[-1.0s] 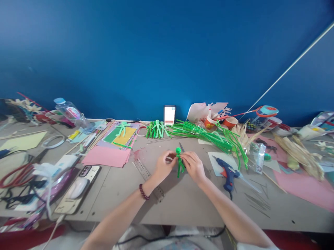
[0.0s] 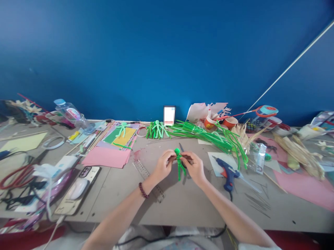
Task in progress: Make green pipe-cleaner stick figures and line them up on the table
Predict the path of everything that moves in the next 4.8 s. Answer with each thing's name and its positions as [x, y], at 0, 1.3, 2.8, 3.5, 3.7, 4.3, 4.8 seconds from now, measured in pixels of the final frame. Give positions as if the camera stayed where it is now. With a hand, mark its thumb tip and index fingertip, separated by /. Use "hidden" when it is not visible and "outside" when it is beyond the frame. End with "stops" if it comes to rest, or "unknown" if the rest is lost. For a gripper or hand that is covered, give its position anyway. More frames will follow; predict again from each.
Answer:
left hand: [175, 157]/[178, 158] [180, 159]/[177, 155] [181, 160]/[181, 163] [178, 158]/[179, 159] stops

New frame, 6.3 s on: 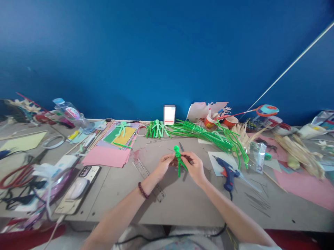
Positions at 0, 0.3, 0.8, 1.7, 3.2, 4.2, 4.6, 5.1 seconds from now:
left hand: [177, 154]/[180, 159] [177, 154]/[181, 161] [179, 157]/[181, 160] [177, 158]/[178, 157] [176, 162]/[176, 162] [177, 154]/[178, 155] stops
right hand: [182, 157]/[180, 155] [182, 158]/[178, 157] [184, 158]/[180, 158] [185, 159]/[181, 158] [182, 163]/[178, 163] [184, 158]/[181, 158] [182, 158]/[180, 157] [180, 158]/[180, 154]

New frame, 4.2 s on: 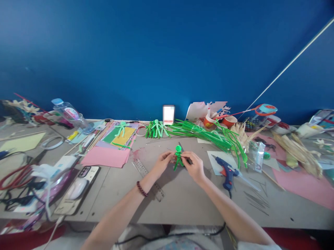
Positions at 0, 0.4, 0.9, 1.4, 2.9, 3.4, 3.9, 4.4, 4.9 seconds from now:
green pipe-cleaner stick figure: [178, 157] [178, 158] [178, 159] [179, 158] [180, 162] [173, 153] stops
left hand: [176, 154]/[177, 155] [176, 154]/[177, 157] [177, 155]/[178, 157] [179, 160]/[178, 156] [180, 161]/[180, 162] [174, 153]/[172, 153] stops
right hand: [183, 158]/[181, 157] [181, 158]/[179, 157] [179, 158]/[179, 154] [181, 156]/[182, 152] [179, 158]/[177, 157] [178, 158]/[177, 158] [178, 159]/[177, 157] [177, 159]/[176, 160] [176, 162]/[176, 160]

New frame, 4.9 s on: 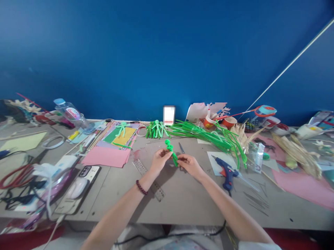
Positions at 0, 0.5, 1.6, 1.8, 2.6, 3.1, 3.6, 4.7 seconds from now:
right hand: [176, 162]/[176, 160] [178, 160]/[177, 159] [178, 159]/[177, 160] [179, 158]/[177, 159] [180, 156]/[179, 159] [176, 163]/[175, 160] stops

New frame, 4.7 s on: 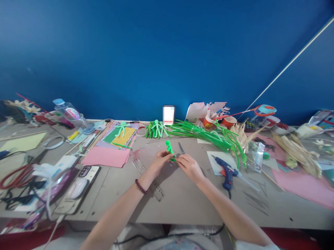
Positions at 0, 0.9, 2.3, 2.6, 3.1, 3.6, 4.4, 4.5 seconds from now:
green pipe-cleaner stick figure: [171, 151] [172, 150] [171, 151] [171, 151] [173, 150] [180, 155] [180, 115] [179, 113]
left hand: [175, 155]/[172, 155] [171, 150]/[173, 154] [174, 155]/[171, 154] [175, 155]/[171, 155] [175, 155]/[173, 154] [179, 160]/[179, 159] [171, 150]/[170, 148] [171, 151]/[170, 148]
right hand: [178, 162]/[174, 161] [177, 159]/[178, 158] [177, 159]/[176, 161] [177, 159]/[175, 157] [178, 158]/[177, 159] [184, 149]/[182, 143] [181, 110]/[184, 108] [180, 107]/[182, 105]

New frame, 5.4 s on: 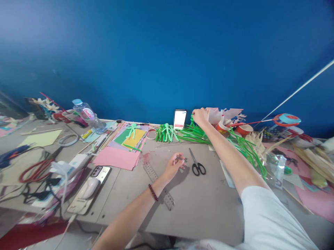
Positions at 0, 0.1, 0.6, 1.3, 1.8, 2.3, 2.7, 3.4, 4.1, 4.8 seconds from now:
green pipe-cleaner stick figure: [193, 120] [192, 120] [192, 121] [192, 124] [187, 119] [158, 134] [157, 133] [155, 134] [160, 133] [161, 134]
left hand: [185, 160]/[183, 155] [185, 160]/[183, 155] [186, 160]/[184, 156] [186, 161]/[184, 157] [186, 162]/[185, 158] [187, 164]/[186, 159] [187, 165]/[187, 161] [187, 166]/[187, 163] [187, 167]/[188, 162] [161, 144]/[160, 139]
right hand: [194, 115]/[192, 115] [194, 115]/[192, 115] [197, 112]/[193, 112] [193, 121]/[193, 122] [190, 112]/[186, 113] [158, 126]/[157, 126] [156, 122]/[155, 122] [155, 134]/[158, 135] [166, 131]/[168, 136] [165, 132]/[166, 134]

